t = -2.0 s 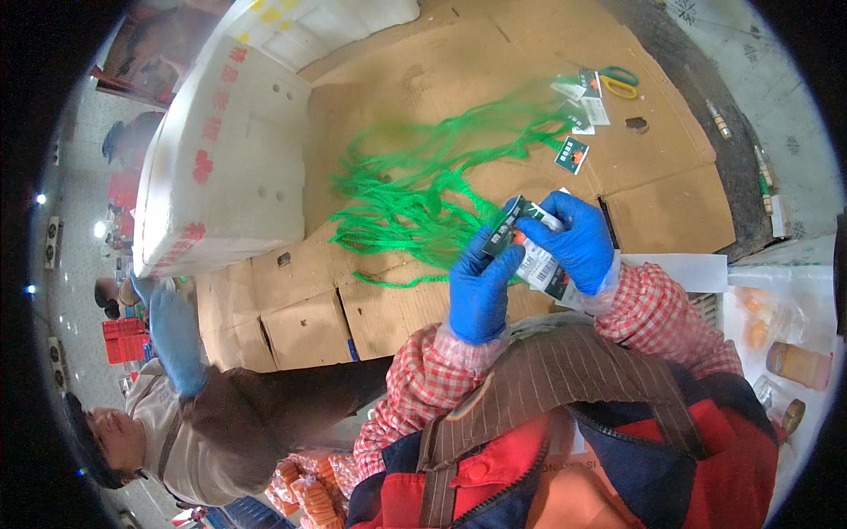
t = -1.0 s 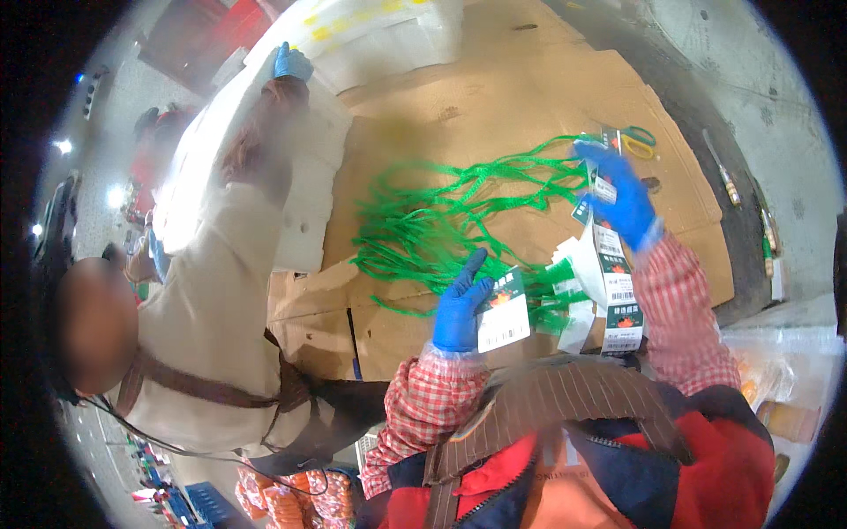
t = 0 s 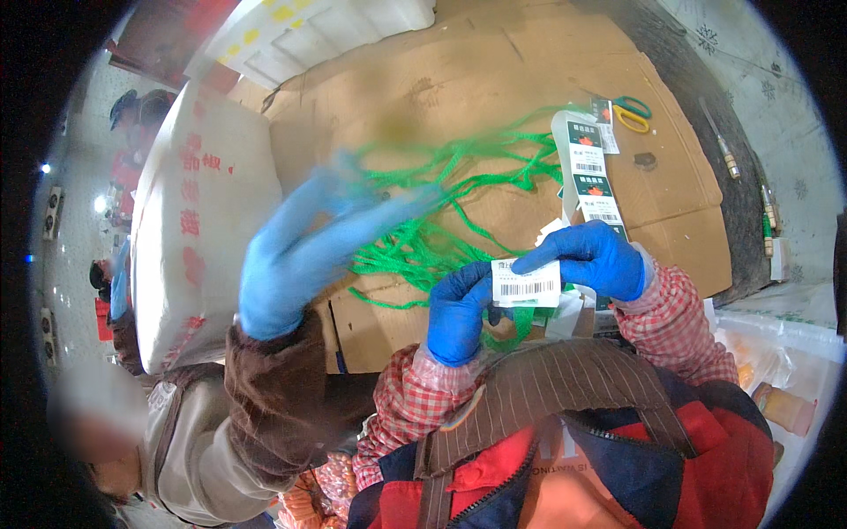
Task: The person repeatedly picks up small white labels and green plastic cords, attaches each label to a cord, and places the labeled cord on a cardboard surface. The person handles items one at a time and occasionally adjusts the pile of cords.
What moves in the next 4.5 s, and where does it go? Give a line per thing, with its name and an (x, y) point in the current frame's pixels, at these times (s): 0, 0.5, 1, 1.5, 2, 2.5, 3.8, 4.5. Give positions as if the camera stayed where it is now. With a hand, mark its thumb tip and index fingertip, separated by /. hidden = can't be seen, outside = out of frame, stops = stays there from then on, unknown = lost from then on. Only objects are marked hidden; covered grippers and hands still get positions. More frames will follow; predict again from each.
strip of green and white labels: (590, 185) (590, 185) (590, 185) (590, 185) (590, 185) (590, 185) (675, 217) (690, 254)
green and white barcode label: (525, 283) (517, 281) (466, 207) (461, 236) (470, 228) (500, 235) (581, 93) (581, 93)
green mesh cord: (474, 227) (473, 237) (472, 187) (429, 223) (426, 203) (457, 188) (451, 154) (521, 108)
bunch of labeled green mesh cords: (490, 159) (490, 159) (490, 159) (490, 159) (490, 159) (490, 159) (520, 157) (538, 125)
green-handled knife: (768, 238) (768, 238) (768, 238) (769, 206) (447, 108) hidden hidden hidden
left hand: (492, 281)/(503, 272) (468, 273)/(471, 275) (451, 255)/(460, 254) (470, 277)/(475, 273) (479, 262)/(486, 257) (342, 218)/(364, 190) (521, 196)/(520, 121) (517, 156)/(526, 125)
right hand: (556, 277)/(524, 267) (540, 285)/(515, 264) (725, 137)/(724, 142) (772, 217)/(775, 218) (480, 131)/(467, 105) (325, 220)/(320, 201) (741, 190)/(735, 204) (762, 209)/(757, 237)

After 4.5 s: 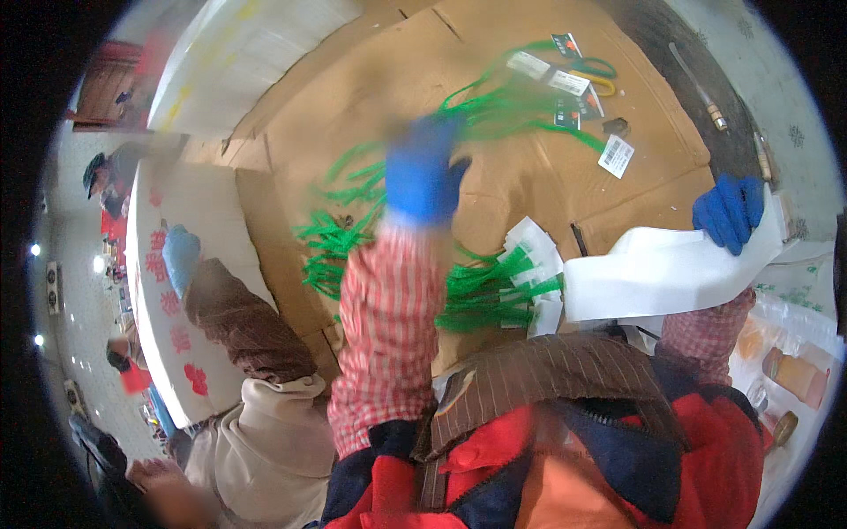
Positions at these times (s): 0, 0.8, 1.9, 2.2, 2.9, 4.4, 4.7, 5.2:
strip of green and white labels: (662, 275) (573, 330) (559, 307) (562, 321) (538, 339) (519, 361) (503, 351) (607, 203)
green and white barcode label: hidden hidden (540, 291) (549, 306) (527, 319) (500, 348) (480, 309) (411, 310)
green mesh cord: hidden (423, 257) (457, 228) (456, 246) (427, 265) (427, 298) (412, 276) (322, 267)
bunch of labeled green mesh cords: (483, 116) (435, 142) stops
left hand: (465, 159)/(465, 124) (458, 292)/(488, 272) (495, 288)/(494, 256) (503, 309)/(496, 276) (464, 324)/(459, 290) (472, 351)/(463, 328) (443, 304)/(438, 294) (362, 293)/(367, 282)
right hand: (758, 191)/(752, 224) (568, 299)/(566, 279) (539, 266)/(523, 253) (545, 295)/(532, 272) (539, 301)/(539, 288) (500, 319)/(527, 317) (470, 336)/(493, 297) (625, 130)/(617, 115)

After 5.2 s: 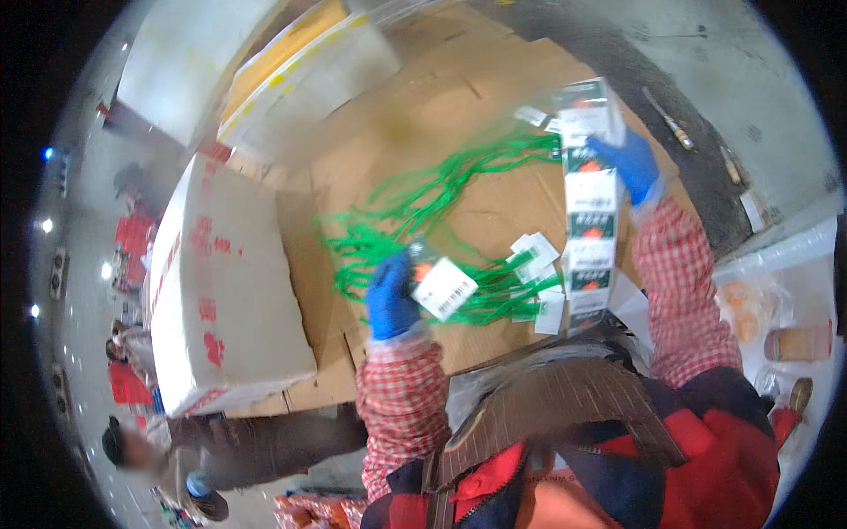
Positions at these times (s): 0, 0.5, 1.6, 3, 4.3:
strip of green and white labels: (590, 205) (545, 185) (545, 185) (555, 225) (552, 281)
green and white barcode label: (438, 282) (513, 288) (498, 302) (565, 132) (572, 173)
green and white barcode label: hidden hidden hidden (535, 162) (547, 324)
green mesh cord: (371, 238) (455, 236) (451, 250) (470, 170) hidden
left hand: (400, 262)/(404, 256) (483, 273)/(488, 261) (464, 292)/(479, 292) (505, 234)/(497, 212) (542, 319)/(546, 298)
right hand: (595, 144)/(590, 137) (519, 269)/(500, 256) (529, 281)/(505, 288) (556, 178)/(564, 156) (580, 272)/(559, 251)

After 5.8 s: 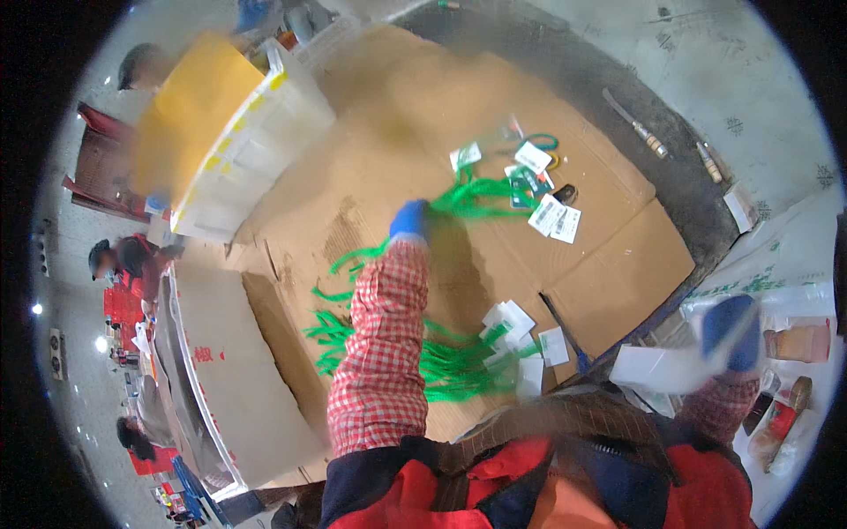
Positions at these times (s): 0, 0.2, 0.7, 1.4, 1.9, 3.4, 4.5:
strip of green and white labels: (668, 368) (623, 311) (617, 379) (579, 405) (565, 367) (644, 349) (531, 378)
green and white barcode label: hidden (619, 296) (612, 375) (579, 402) (566, 364) (655, 329) (527, 369)
bunch of labeled green mesh cords: (450, 202) (446, 207) (433, 230) stops
green and yellow scissors: (537, 149) (537, 149) (537, 149) (571, 128) (344, 402) (367, 433) (367, 433)
left hand: (443, 232)/(422, 197) (430, 240)/(417, 194) (527, 210)/(529, 208) (567, 115)/(570, 101) (404, 397)/(383, 373) (478, 338)/(478, 323) (483, 366)/(479, 348)
right hand: (702, 327)/(697, 314) (636, 302)/(631, 289) (625, 378)/(620, 355) (602, 404)/(595, 394) (582, 365)/(574, 356) (656, 345)/(649, 322) (541, 363)/(527, 342)

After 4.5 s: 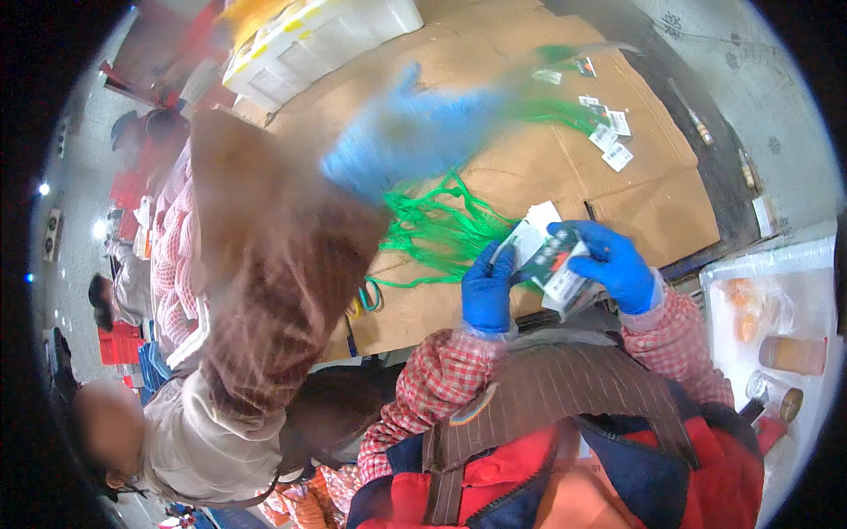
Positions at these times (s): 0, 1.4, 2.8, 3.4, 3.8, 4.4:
strip of green and white labels: (559, 268) (560, 277) (638, 200) (620, 204) (625, 161) (625, 161)
green and white barcode label: (555, 262) (554, 264) (461, 228) (536, 242) (537, 180) (554, 216)
green mesh cord: (470, 205) (497, 203) (400, 190) (488, 183) (482, 175) (494, 180)
left hand: (507, 254)/(507, 237) (533, 274)/(528, 241) (419, 212)/(424, 202) (509, 228)/(490, 202) (508, 209)/(506, 202) (517, 220)/(528, 221)
right hand: (572, 257)/(561, 235) (562, 252)/(561, 247) (647, 161)/(639, 152) (606, 176)/(603, 138) (551, 196)/(535, 180) (575, 208)/(551, 204)

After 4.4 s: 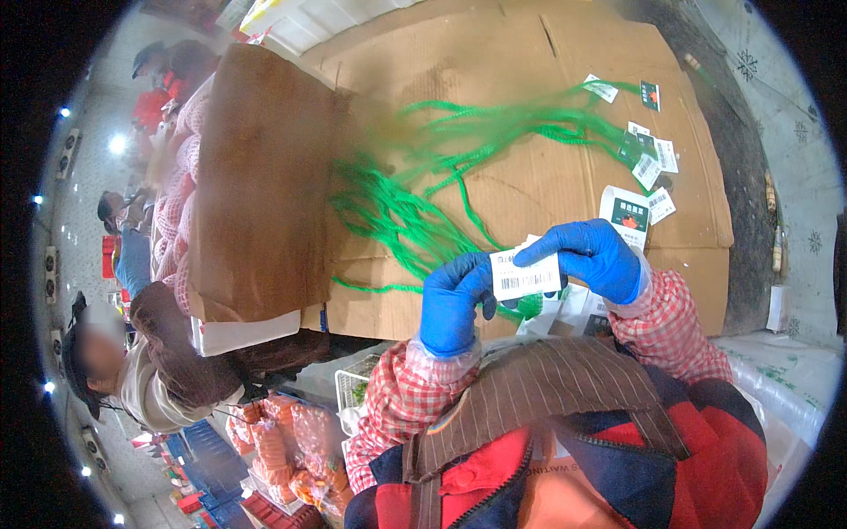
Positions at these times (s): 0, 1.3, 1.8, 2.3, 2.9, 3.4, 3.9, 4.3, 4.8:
strip of green and white labels: (626, 220) (626, 220) (626, 220) (626, 220) (626, 220) (626, 220) (626, 220) (626, 220) (591, 257)
green and white barcode label: (525, 272) (666, 148) hidden hidden hidden hidden hidden hidden hidden
green mesh cord: (471, 212) (556, 139) hidden hidden hidden hidden hidden hidden hidden
bunch of labeled green mesh cords: (510, 126) (544, 136) (503, 39) outside outside (166, 118) (185, 109) (197, 79) (197, 79)
left hand: (484, 265)/(499, 265) (509, 153)/(507, 136) (458, 55)/(457, 52) outside outside (178, 106)/(174, 105) (180, 110)/(175, 109) (182, 8)/outside (568, 232)/(554, 214)
right hand: (556, 265)/(527, 258) (705, 143)/(706, 134) (692, 146)/(682, 135) (549, 223)/(538, 214) (536, 213)/(532, 212) (527, 208)/(526, 211) (511, 193)/(511, 192) (728, 49)/(708, 35) (601, 197)/(589, 184)

